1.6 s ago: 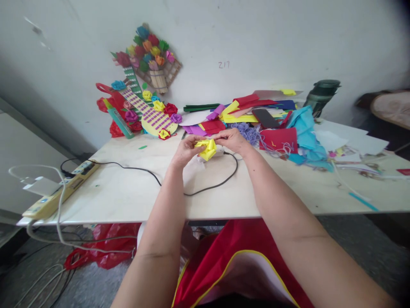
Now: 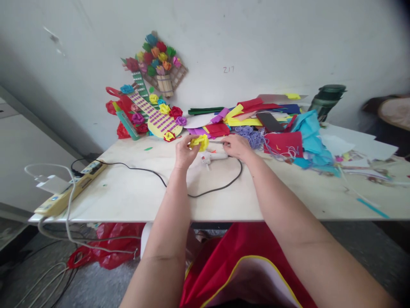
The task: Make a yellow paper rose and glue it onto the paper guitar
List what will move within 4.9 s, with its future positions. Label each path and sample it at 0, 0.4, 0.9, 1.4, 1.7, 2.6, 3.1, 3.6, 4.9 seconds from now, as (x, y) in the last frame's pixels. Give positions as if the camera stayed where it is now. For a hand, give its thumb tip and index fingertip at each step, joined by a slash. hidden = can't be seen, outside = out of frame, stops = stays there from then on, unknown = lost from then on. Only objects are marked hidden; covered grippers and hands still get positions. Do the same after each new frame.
yellow paper rose: (201, 143) (199, 140) (198, 140) (200, 142) (200, 142) (201, 143) (201, 143) (198, 140) (209, 147)
white hot glue gun: (213, 157) (208, 158) (232, 124) (225, 131) (224, 132) (223, 134) (222, 134) (229, 126) (222, 156)
left hand: (199, 144)/(199, 138) (197, 143)/(196, 137) (197, 143)/(195, 137) (197, 145)/(198, 138) (196, 145)/(198, 138) (197, 145)/(199, 138) (198, 144)/(199, 138) (196, 141)/(193, 136) (209, 147)/(205, 140)
right hand: (225, 147)/(220, 143) (216, 159)/(211, 152) (225, 134)/(229, 137) (220, 143)/(227, 143) (219, 144)/(226, 142) (218, 145)/(221, 142) (218, 144)/(222, 142) (221, 137)/(229, 137) (218, 138)/(217, 142)

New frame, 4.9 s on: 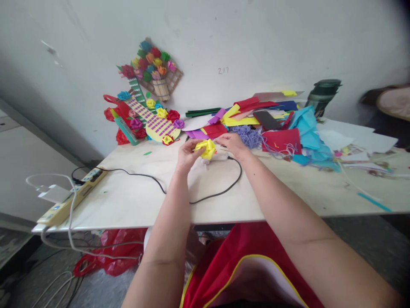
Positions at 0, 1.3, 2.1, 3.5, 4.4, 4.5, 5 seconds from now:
thin wooden stick: hidden hidden hidden (222, 136) (220, 144) stops
right hand: (215, 139)/(214, 143) (212, 144)/(215, 146) (228, 146)/(226, 147) (227, 139)/(231, 146) (224, 144)/(231, 148) (223, 145)/(231, 148) (223, 146)/(228, 150)

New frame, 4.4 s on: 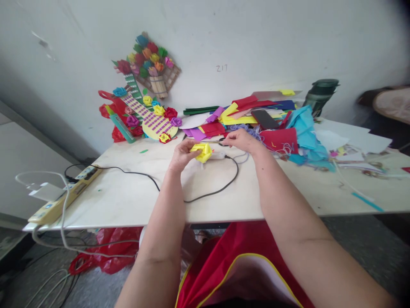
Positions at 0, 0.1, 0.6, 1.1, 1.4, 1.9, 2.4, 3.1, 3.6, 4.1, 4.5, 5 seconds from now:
yellow paper rose: (202, 152) (203, 152) (204, 154) (205, 155) (205, 155) (206, 156) (208, 158) stops
thin wooden stick: (217, 143) (216, 143) (214, 144) (211, 144) (208, 144) (207, 144) hidden hidden hidden hidden hidden hidden
left hand: (202, 152)/(198, 144) (202, 152)/(198, 145) (204, 154)/(199, 146) (204, 154)/(200, 146) (204, 155)/(200, 146) (204, 156)/(201, 147) (206, 157)/(203, 149) stops
right hand: (221, 143)/(228, 147) (220, 143)/(227, 147) (219, 145)/(225, 149) (216, 147)/(216, 150) (214, 146)/(208, 144) (213, 149)/(207, 147) (208, 146)/(217, 154) (210, 150)/(213, 153) stops

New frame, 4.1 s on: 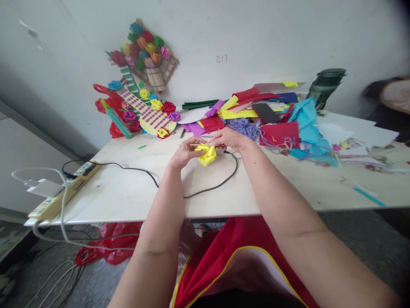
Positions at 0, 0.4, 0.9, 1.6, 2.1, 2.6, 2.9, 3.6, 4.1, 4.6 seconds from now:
yellow paper rose: (207, 155) (206, 154) (205, 155) (205, 153) (203, 152) (202, 151) stops
left hand: (206, 154)/(204, 144) (206, 153)/(204, 143) (205, 152)/(203, 143) (204, 150)/(202, 144) (202, 148)/(200, 142) (201, 147)/(198, 141) (200, 147)/(197, 141) stops
right hand: (208, 146)/(211, 147) (207, 146)/(213, 146) (208, 147)/(212, 145) (208, 144)/(213, 145) (209, 141)/(212, 145) (211, 139)/(218, 143) (211, 139)/(220, 143) stops

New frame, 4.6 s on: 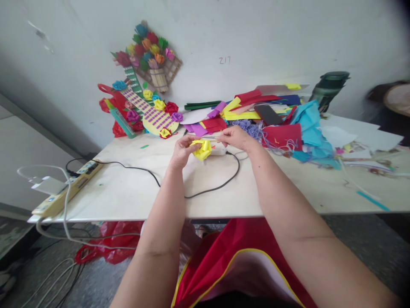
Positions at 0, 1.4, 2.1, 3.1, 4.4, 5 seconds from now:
yellow paper rose: (202, 150) (188, 143) (199, 142) (195, 153) (173, 147) (163, 138)
left hand: (201, 146)/(198, 140) (189, 139)/(185, 135) (199, 139)/(195, 132) (200, 143)/(197, 137) (149, 138)/(151, 137) (151, 135)/(149, 136)
right hand: (215, 139)/(225, 145) (220, 137)/(218, 136) (202, 142)/(204, 129) (201, 152)/(197, 134) (186, 151)/(180, 140) (174, 144)/(170, 137)

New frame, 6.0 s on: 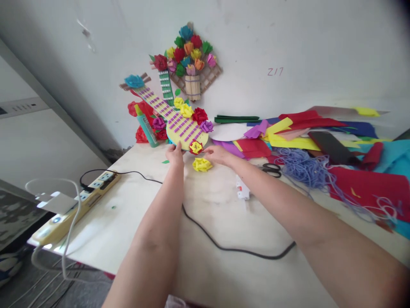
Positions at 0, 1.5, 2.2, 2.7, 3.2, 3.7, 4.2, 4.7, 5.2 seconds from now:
white hot glue gun: (242, 189) (242, 189) (242, 189) (242, 189) (242, 189) (250, 190) (275, 172) (273, 174) (278, 172)
yellow paper guitar with flowers: (183, 129) (179, 131) (219, 141) (213, 144) (196, 145) (198, 146) stops
left hand: (181, 140)/(180, 144) (176, 148)/(176, 149) (205, 161)/(203, 155) (208, 168)/(201, 156) (194, 167)/(190, 159) stops
right hand: (203, 158)/(202, 153) (215, 175)/(212, 160) (249, 168)/(257, 178) (244, 171)/(252, 179) (259, 187)/(254, 170) (255, 194)/(251, 182) (267, 185)/(270, 185) (259, 187)/(267, 186) (262, 185)/(268, 185)

